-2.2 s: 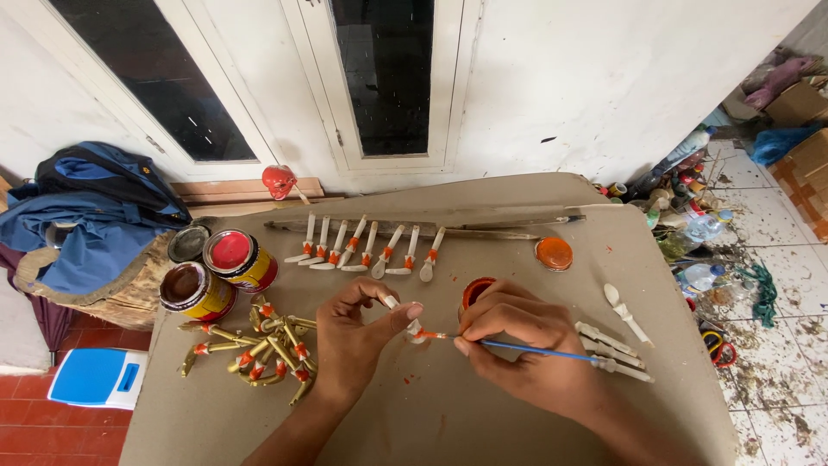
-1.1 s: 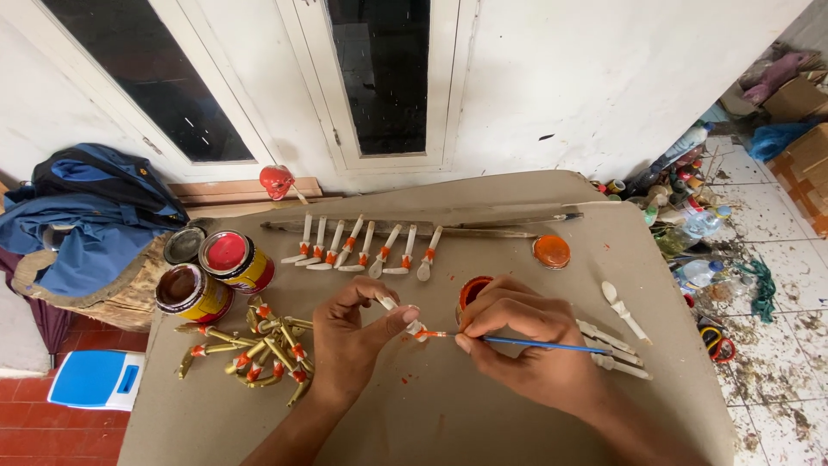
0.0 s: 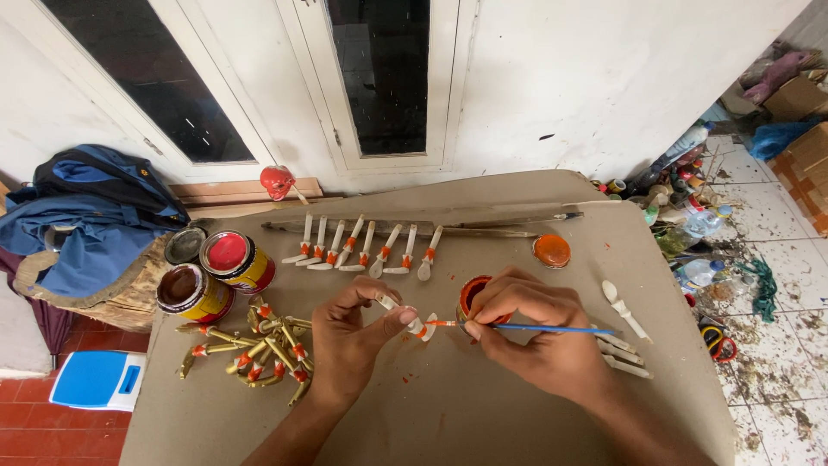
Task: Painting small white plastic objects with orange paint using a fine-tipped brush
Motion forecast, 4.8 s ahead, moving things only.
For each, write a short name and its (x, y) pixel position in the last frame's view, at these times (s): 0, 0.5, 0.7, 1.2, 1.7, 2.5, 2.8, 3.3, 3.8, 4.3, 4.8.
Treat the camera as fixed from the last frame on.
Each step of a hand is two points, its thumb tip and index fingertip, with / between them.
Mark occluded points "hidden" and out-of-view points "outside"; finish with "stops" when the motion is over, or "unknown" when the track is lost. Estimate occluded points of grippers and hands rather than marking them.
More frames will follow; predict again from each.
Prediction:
blue-handled fine paintbrush: (523, 328) (531, 331) (531, 323) (532, 331) (535, 330) (520, 346) (521, 346) (522, 352) (521, 346) (520, 353) (525, 343)
right hand: (466, 322)/(481, 325) (470, 330)/(483, 332) (472, 321)/(488, 323) (469, 329)/(485, 332) (474, 326)/(490, 329) (461, 337)/(492, 345) (461, 335)/(492, 343) (459, 342)/(492, 351) (467, 334)/(499, 345) (458, 341)/(490, 351) (462, 334)/(496, 344)

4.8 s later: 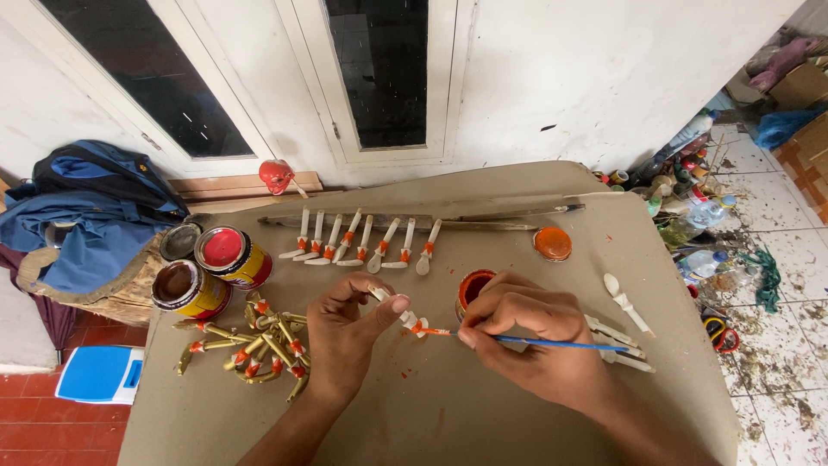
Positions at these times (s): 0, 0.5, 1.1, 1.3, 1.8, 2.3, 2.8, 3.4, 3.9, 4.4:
blue-handled fine paintbrush: (524, 340) (529, 329) (530, 322) (534, 317) (531, 320) (534, 319) (534, 331) (517, 360) (513, 379) (507, 386)
left hand: (407, 299)/(389, 300) (406, 300)/(389, 301) (406, 301)/(394, 301) (408, 303)/(392, 302) (408, 304)/(394, 301) (407, 304)/(396, 299) (411, 308)/(399, 304) (410, 313)/(377, 315) stops
right hand: (460, 331)/(495, 341) (467, 320)/(501, 333) (472, 320)/(511, 332) (479, 313)/(517, 327) (473, 319)/(512, 331) (477, 315)/(516, 329) (470, 315)/(508, 331) (458, 324)/(488, 345) (467, 339)/(501, 363) (459, 349)/(495, 370)

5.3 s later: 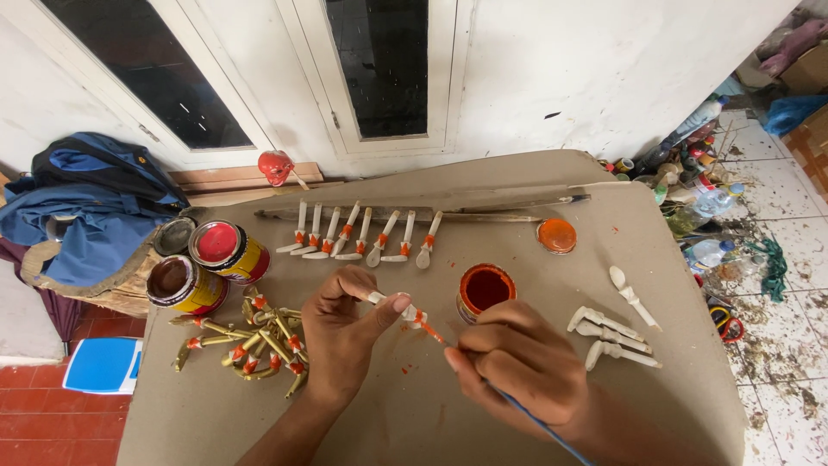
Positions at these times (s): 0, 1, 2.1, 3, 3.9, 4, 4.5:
right hand: (452, 354)/(502, 378) (452, 346)/(497, 371) (459, 345)/(504, 374) (460, 336)/(499, 363) (452, 351)/(500, 378) stops

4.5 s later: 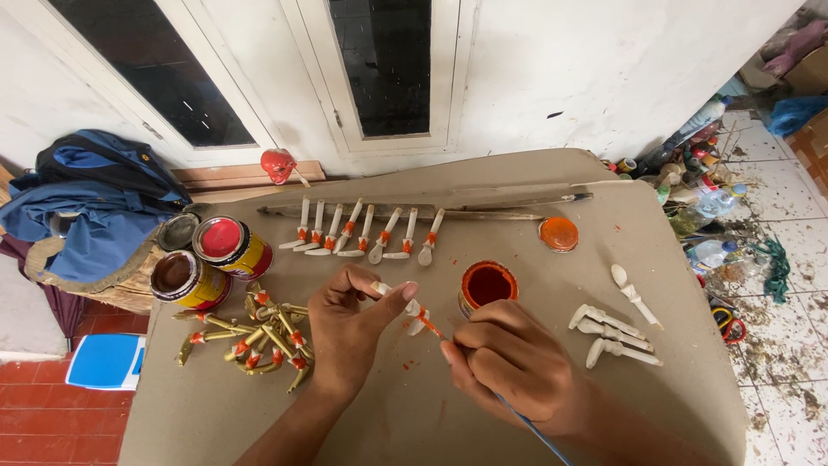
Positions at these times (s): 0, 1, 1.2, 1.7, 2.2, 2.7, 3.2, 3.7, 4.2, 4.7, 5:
blue-handled fine paintbrush: (498, 395) (479, 397) (482, 396) (496, 390) (525, 366) (533, 348) (534, 356) (523, 376) (518, 381) (592, 271) (589, 263)
left hand: (412, 289)/(376, 303) (412, 286)/(380, 301) (413, 286)/(378, 301) (411, 286)/(377, 303) (412, 289)/(378, 299) (411, 289)/(385, 298) (409, 291)/(395, 288) (410, 292)/(394, 288) (411, 293)/(383, 300) (406, 294)/(396, 277) (414, 305)/(408, 288)
right hand: (448, 348)/(498, 379) (436, 356)/(481, 381) (443, 356)/(493, 384) (450, 343)/(494, 373) (474, 321)/(513, 351) (475, 308)/(513, 338) (473, 319)/(506, 345) (461, 336)/(504, 358) (456, 347)/(497, 367) (540, 274)/(545, 261) (536, 280)/(535, 265)

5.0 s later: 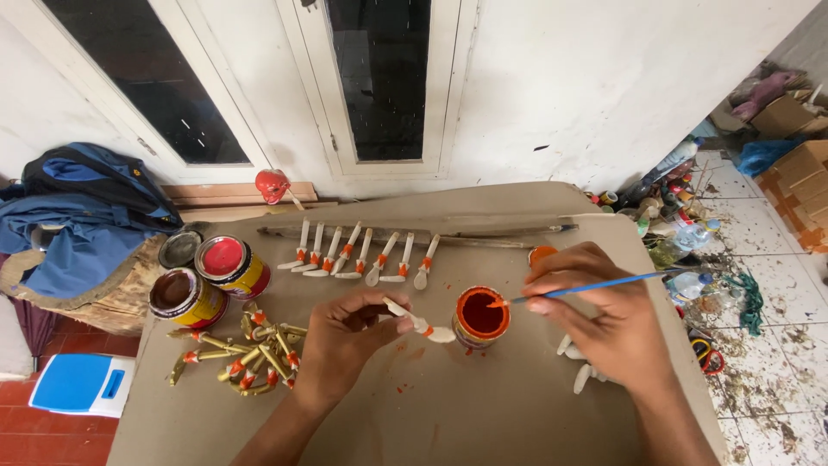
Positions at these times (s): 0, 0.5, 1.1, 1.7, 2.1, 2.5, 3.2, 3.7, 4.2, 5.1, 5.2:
small white puppet hand piece: (418, 324) (413, 330) (413, 336) (413, 336) (413, 336) (413, 335) (415, 341) stops
blue-handled fine paintbrush: (577, 289) (509, 289) (555, 262) (502, 281) (544, 264) (565, 313) (523, 363) stops
left hand: (411, 325)/(406, 308) (415, 329)/(405, 314) (415, 328)/(399, 322) (416, 327)/(401, 322) (416, 326)/(403, 321) (414, 322)/(413, 312) (416, 321)/(422, 314) (420, 321)/(421, 320) stops
right hand: (529, 303)/(527, 289) (487, 297)/(483, 296) (529, 277)/(522, 272) (483, 297)/(483, 291) (516, 278)/(514, 277) (510, 326)/(519, 311) (460, 364)/(490, 363) stops

